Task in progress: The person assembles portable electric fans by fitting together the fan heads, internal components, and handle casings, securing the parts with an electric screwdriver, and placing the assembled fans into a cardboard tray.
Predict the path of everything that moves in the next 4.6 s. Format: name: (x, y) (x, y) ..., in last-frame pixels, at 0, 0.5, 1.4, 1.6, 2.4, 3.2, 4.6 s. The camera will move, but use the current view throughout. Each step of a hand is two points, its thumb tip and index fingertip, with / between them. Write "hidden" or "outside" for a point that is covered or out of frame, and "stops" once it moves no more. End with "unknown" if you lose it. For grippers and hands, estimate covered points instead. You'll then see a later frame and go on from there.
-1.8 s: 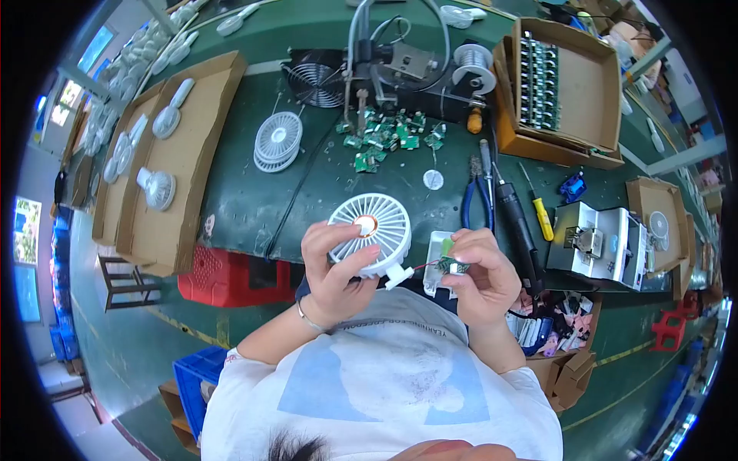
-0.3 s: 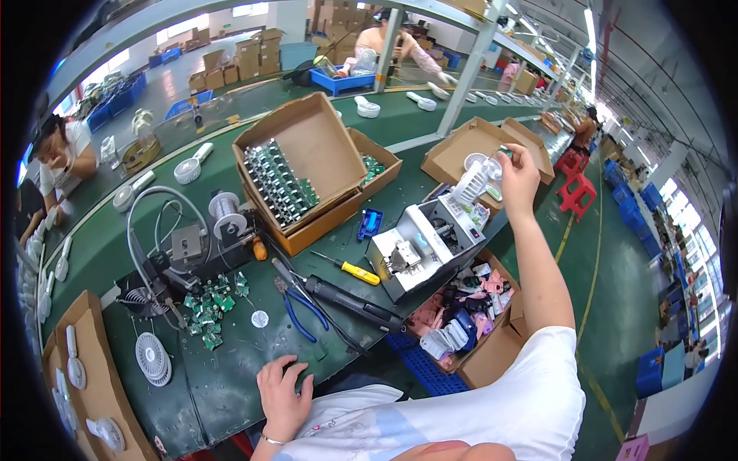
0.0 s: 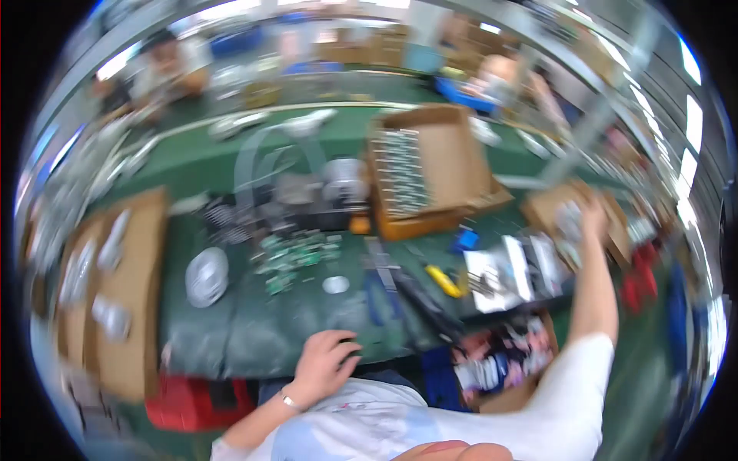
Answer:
white handheld fan: (112, 317) (111, 315) (120, 288) (188, 302) (238, 329) (263, 315) (273, 325)
black electric screwdriver: (424, 304) (424, 304) (424, 304) (424, 304) (452, 306) (320, 356) (342, 354)
left hand: (355, 360)/(357, 349) (113, 307)/(108, 292) (137, 310)/(144, 303) (214, 331)/(212, 310) (252, 361)/(284, 331) (293, 350)/(281, 323) (273, 353)/(303, 330)
right hand: (590, 200)/(590, 197) (484, 277)/(481, 271) (482, 309)/(440, 309) (483, 310)/(440, 308) (548, 299)/(520, 277) (364, 361)/(324, 351) (344, 357)/(328, 347)

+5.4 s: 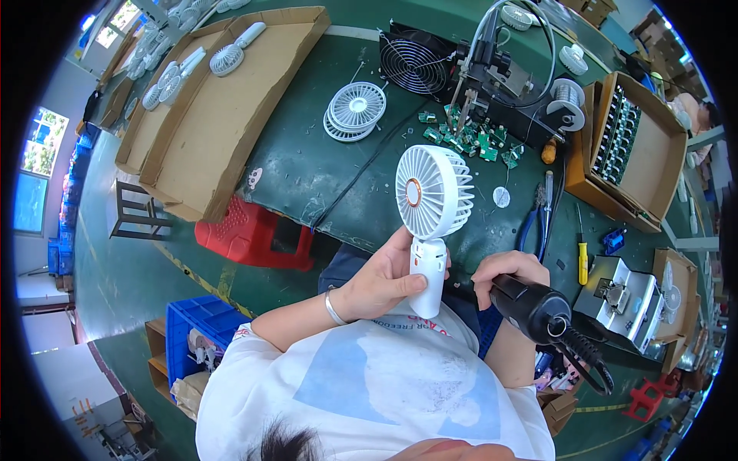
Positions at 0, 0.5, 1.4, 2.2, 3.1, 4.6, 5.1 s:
white handheld fan: (432, 213) (414, 215) (393, 197) (302, 99) outside stops
white handheld fan: (233, 54) (233, 54) (233, 54) (233, 54) (233, 54) (328, 130) (407, 187)
black electric screwdriver: (528, 307) (538, 287) (549, 293) (538, 300) (533, 327) (508, 276) (507, 324)
left hand: (426, 281)/(440, 224) (406, 264)/(436, 221) (417, 248)/(398, 202) (329, 122)/(334, 115) (272, 50)/(267, 40) (353, 187)/(374, 144) (406, 236)/(417, 207)
right hand: (508, 303)/(481, 275) (563, 314)/(486, 262) (579, 331)/(514, 264) (548, 320)/(502, 271) (488, 314)/(516, 290) (493, 286)/(472, 249) (474, 304)/(479, 278)

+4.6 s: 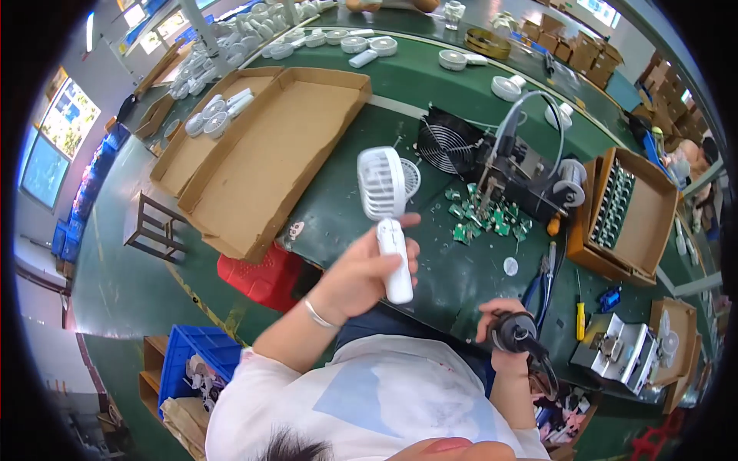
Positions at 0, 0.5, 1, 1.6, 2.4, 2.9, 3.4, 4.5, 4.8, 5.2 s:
white handheld fan: (385, 207) (431, 256) (425, 260) (423, 269) (428, 288) (432, 288) (435, 287) (407, 331) stops
black electric screwdriver: (513, 331) (512, 369) (527, 360) (523, 360) (515, 395) (512, 403) (518, 400) (493, 431) (493, 431) (488, 426)
left hand: (397, 254)/(412, 218) (431, 297)/(441, 273) (447, 315)/(448, 272) (432, 321)/(450, 291) (463, 325)/(467, 314) (463, 327)/(471, 316) (469, 325)/(475, 318) (463, 353)/(478, 344) stops
right hand: (501, 338)/(484, 309) (484, 353)/(489, 332) (514, 351)/(498, 328) (514, 354)/(508, 320) (509, 423)/(527, 382) (506, 425)/(528, 396) (516, 429)/(528, 394) outside outside outside

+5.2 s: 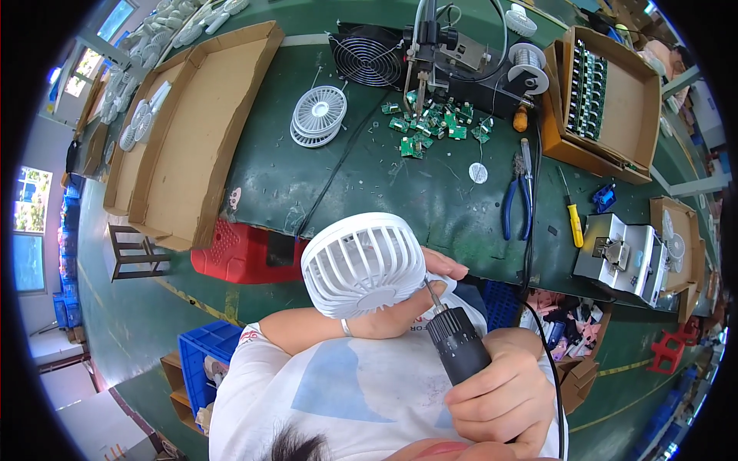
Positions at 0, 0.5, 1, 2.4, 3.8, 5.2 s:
white handheld fan: (368, 269) (378, 235) (418, 232) (401, 248) (367, 199) (423, 220)
black electric screwdriver: (479, 383) (482, 368) (674, 274) (484, 383) (533, 265) (531, 322)
left hand: (439, 285)/(450, 272) (437, 280)/(446, 268) (444, 271)/(447, 262) (442, 284)/(446, 279) (344, 230)/(396, 228) (446, 270)/(452, 255)
right hand: (492, 451)/(492, 441) (500, 423)/(494, 413) (700, 294)/(679, 248) (472, 419)/(487, 417) (559, 308)/(517, 211) (553, 345)/(545, 305)

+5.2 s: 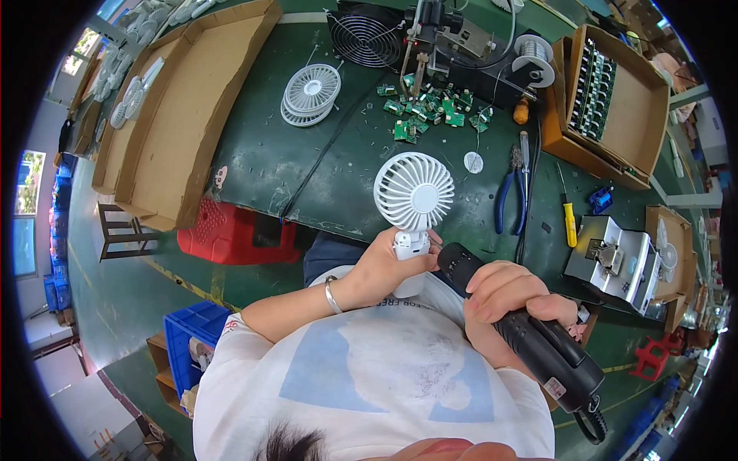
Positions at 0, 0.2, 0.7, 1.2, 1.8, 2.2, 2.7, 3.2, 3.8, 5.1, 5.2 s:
white handheld fan: (413, 207) (417, 209) (419, 210) (426, 207) (432, 207) (417, 208) (415, 211) (420, 211) (422, 204) (413, 212) (413, 208)
black electric screwdriver: (521, 326) (520, 326) (523, 322) (530, 322) (512, 312) (536, 318) (527, 321) (578, 287) (548, 220) stops
white handle cover: hidden hidden hidden hidden hidden hidden hidden hidden (449, 255) (428, 250) (465, 202)
left hand: (434, 261)/(441, 246) (436, 263)/(440, 246) (438, 265)/(441, 249) (439, 261)/(444, 246) (440, 261)/(444, 247) (442, 255)/(442, 243) (439, 259)/(440, 247) (442, 257)/(446, 248) (443, 243)/(453, 215) (422, 234)/(430, 220) (420, 222)/(431, 210)
right hand: (541, 350)/(537, 309) (521, 351)/(532, 306) (542, 373)/(529, 306) (564, 373)/(559, 304) (525, 352)/(521, 300) (541, 351)/(565, 299) (540, 359)/(537, 306) (593, 354)/(602, 257) (549, 223)/(525, 220) (426, 262)/(441, 237) (460, 214)/(478, 188)

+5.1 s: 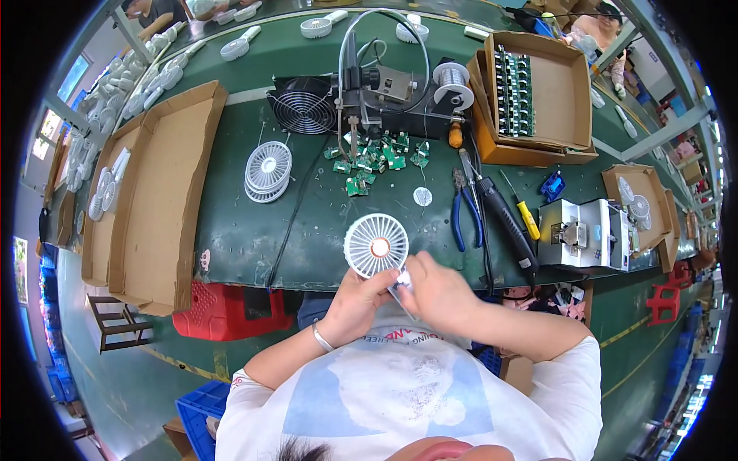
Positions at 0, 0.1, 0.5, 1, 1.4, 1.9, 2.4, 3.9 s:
white handheld fan: (381, 254) (380, 250) (397, 251) (413, 250) (406, 246) (426, 254) (398, 255) (322, 240)
white handle cover: (405, 282) (426, 231) (450, 200) stops
white handle cover: hidden hidden hidden hidden hidden hidden (510, 315) (371, 276)
left hand: (394, 271)/(398, 256) (389, 260)/(397, 248) (398, 260)/(414, 250) (414, 279)/(425, 283) (419, 274)/(416, 270) (437, 290)/(435, 277) (416, 291)/(417, 273) (338, 259)/(350, 239)
right hand: (404, 294)/(412, 268) (422, 243)/(432, 216) (405, 239)/(409, 210) (429, 251)/(438, 218) (458, 315)/(460, 304) (502, 329)/(510, 321) (503, 322)/(512, 316) (369, 296)/(376, 252)

